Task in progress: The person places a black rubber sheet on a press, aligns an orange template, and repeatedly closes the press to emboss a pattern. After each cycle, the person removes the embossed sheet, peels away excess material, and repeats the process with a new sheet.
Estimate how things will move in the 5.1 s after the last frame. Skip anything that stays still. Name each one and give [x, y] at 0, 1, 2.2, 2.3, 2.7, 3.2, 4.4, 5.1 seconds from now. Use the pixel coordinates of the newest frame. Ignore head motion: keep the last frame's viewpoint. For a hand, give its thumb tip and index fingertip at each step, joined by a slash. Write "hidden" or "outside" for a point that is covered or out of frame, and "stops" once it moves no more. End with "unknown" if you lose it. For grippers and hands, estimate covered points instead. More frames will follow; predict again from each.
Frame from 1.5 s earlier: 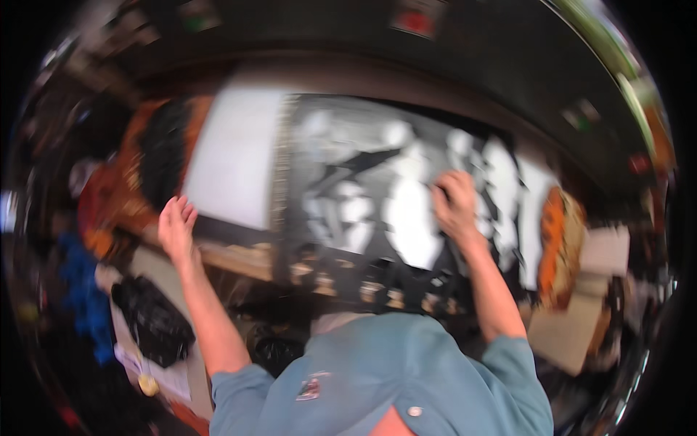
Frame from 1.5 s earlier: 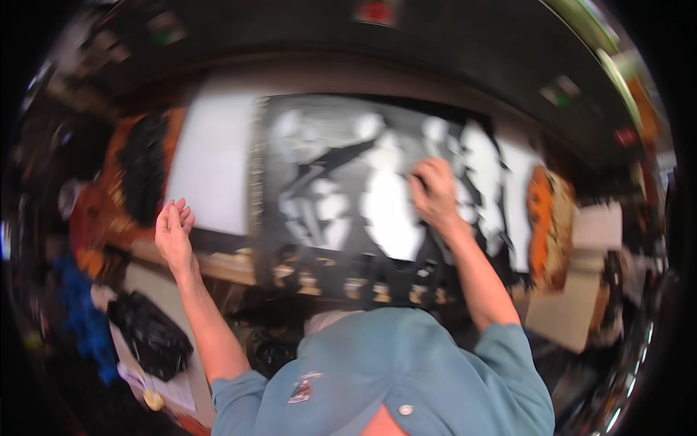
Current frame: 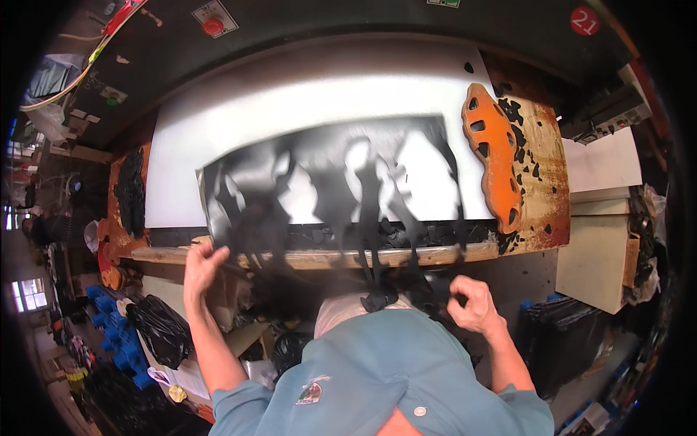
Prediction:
black rubber scrap sheet with cut-out holes: [338, 202] [347, 228] [391, 318] [403, 322] [473, 397] outside [423, 403] [423, 403]
left hand: [225, 249]/[222, 255] [278, 287]/[282, 282] [411, 341]/[407, 334] [439, 349]/[434, 345] outside outside [527, 326]/[520, 323] [578, 333]/[587, 326]
right hand: [454, 298]/[455, 293] [400, 239]/[420, 190] [417, 415]/[414, 417] [418, 427]/[413, 430] outside outside [444, 404]/[440, 402] [563, 374]/[563, 375]

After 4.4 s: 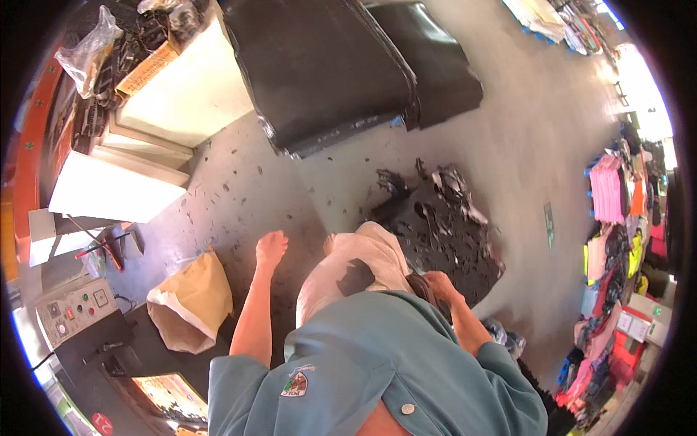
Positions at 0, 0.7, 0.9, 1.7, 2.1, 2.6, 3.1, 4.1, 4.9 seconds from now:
whole black rubber sheet: [316, 65] [316, 65] [316, 65] [300, 52] [306, 48] [318, 73] [294, 19] [187, 241] outside
left hand: [280, 233]/[284, 236] [278, 71]/[263, 62] [283, 64]/[263, 55] [289, 68]/[266, 60] [287, 63]/[264, 59] [241, 52]/[225, 55] [168, 96]/[178, 90] [229, 365]/[225, 352] outside
right hand: [421, 280]/[422, 279] [353, 43]/[355, 41] [337, 18]/[343, 12] [309, 6]/[315, 6] [307, 21]/[312, 21] [404, 12]/[401, 7] outside [168, 88]/[174, 85] [181, 425]/[183, 418]

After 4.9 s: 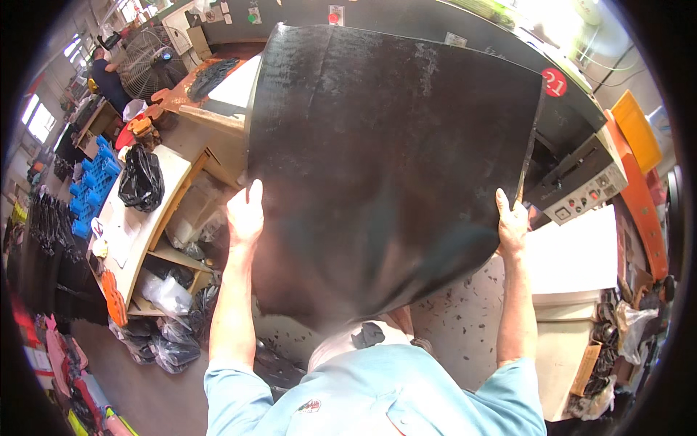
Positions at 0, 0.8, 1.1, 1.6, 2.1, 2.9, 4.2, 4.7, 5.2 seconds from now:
whole black rubber sheet: [387, 169] [358, 136] [347, 134] [351, 125] [351, 123] [361, 118] stops
orange cutting die template: [455, 144] [455, 144] [455, 144] [455, 144] [455, 144] [454, 141] [403, 127] [403, 127] [404, 121]
left hand: [255, 182]/[254, 199] [252, 133]/[253, 140] [300, 60]/[294, 73] [298, 65]/[293, 74] [291, 80]/[285, 76] [377, 135]/[382, 112] [365, 112]/[368, 105] [367, 111]/[370, 105] [362, 98]/[368, 98]
right hand: [499, 191]/[496, 202] [454, 160]/[453, 160] [446, 99]/[461, 110] [454, 119]/[460, 126] [438, 127]/[445, 121] [431, 171]/[467, 161] [471, 131]/[479, 130] [446, 119]/[461, 123] [393, 134]/[414, 110]

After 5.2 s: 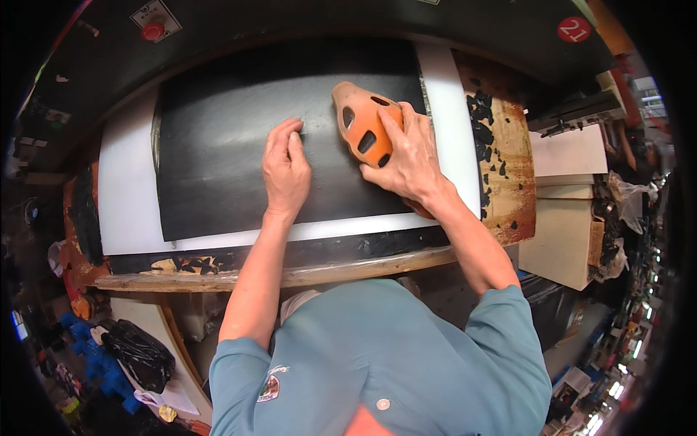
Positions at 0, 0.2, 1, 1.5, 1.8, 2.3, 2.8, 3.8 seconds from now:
orange cutting die template: [381, 142] [425, 150] [452, 156] [534, 174] [483, 168] [441, 155] [360, 148] [364, 141]
left hand: [295, 135]/[300, 124] [299, 134]/[304, 125] [308, 138]/[311, 134] [306, 139]/[310, 137] [304, 139]/[308, 136] [300, 138]/[305, 135] [288, 137]/[294, 131] [303, 137]/[307, 134]
right hand: [373, 168]/[386, 110] [444, 176]/[418, 134] [425, 210]/[468, 169] [547, 228]/[530, 171] [526, 209]/[482, 156] [443, 195]/[443, 155] [385, 182]/[403, 140] [366, 186]/[399, 133]

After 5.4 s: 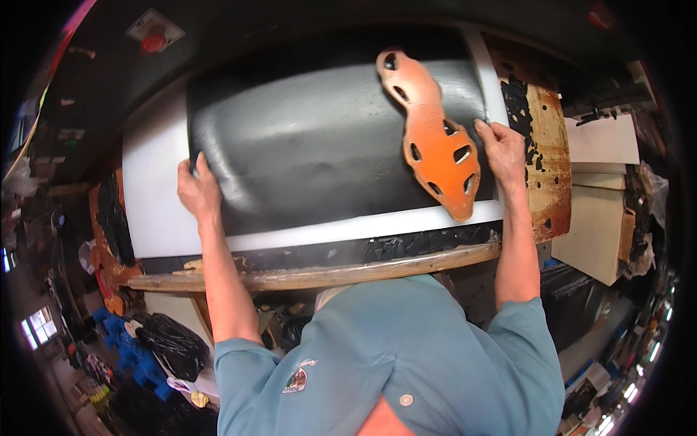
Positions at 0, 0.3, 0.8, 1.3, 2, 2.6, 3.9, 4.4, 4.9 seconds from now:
whole black rubber sheet: [338, 136] [344, 144] [344, 149] [349, 140] stops
orange cutting die template: [430, 133] [430, 133] [436, 130] [414, 136] [216, 150] [223, 168] hidden hidden [253, 244]
sliding press tray with white cutting board: [310, 147] [310, 147] [310, 147] [310, 147] [310, 147] [310, 147] [302, 158] [281, 164] [271, 232]
left hand: [199, 155]/[192, 162] [214, 147]/[203, 150] [219, 177]/[205, 167] [224, 181]/[212, 166] [221, 182]/[213, 173] [226, 232]/[223, 227] [255, 232]/[251, 242] [260, 236]/[256, 245] [280, 307]/[280, 312]
right hand: [476, 122]/[484, 144] [494, 127]/[502, 150] [442, 192]/[472, 134] [434, 204]/[449, 144] [248, 200]/[243, 153] [274, 229]/[250, 169] [393, 203]/[400, 210] [401, 200]/[409, 202] [294, 275]/[302, 235]

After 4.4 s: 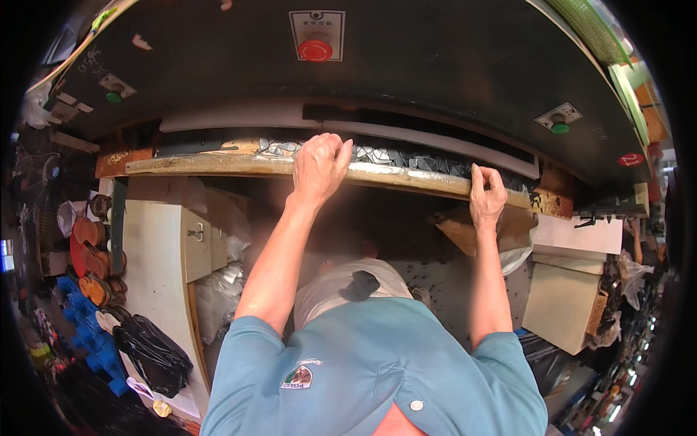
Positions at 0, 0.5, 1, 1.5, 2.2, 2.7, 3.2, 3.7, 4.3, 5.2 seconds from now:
orange cutting die template: hidden [341, 149] [347, 200] [383, 199] [403, 201] [396, 204] [389, 235] [377, 316] stops
sliding press tray with white cutting board: [348, 129] [329, 171] [325, 205] [325, 205] [325, 205] [325, 205] [339, 224] [336, 232] [335, 225] [340, 266]
left hand: [349, 146]/[336, 156] [336, 230]/[330, 238] [309, 241]/[305, 220] [341, 248]/[333, 252] [338, 248]/[314, 214] [334, 249]/[322, 227] [348, 310]/[343, 311] [330, 285]/[321, 290] [333, 263]/[319, 265] [339, 332]/[329, 339]
right hand: [474, 170]/[477, 175] [374, 194]/[401, 156] [339, 245]/[365, 185] [401, 236]/[391, 189] [394, 254]/[413, 209] [393, 253]/[409, 208] [381, 250]/[401, 210] [556, 244]/[543, 249] [458, 261]/[462, 267] [429, 319]/[438, 307]

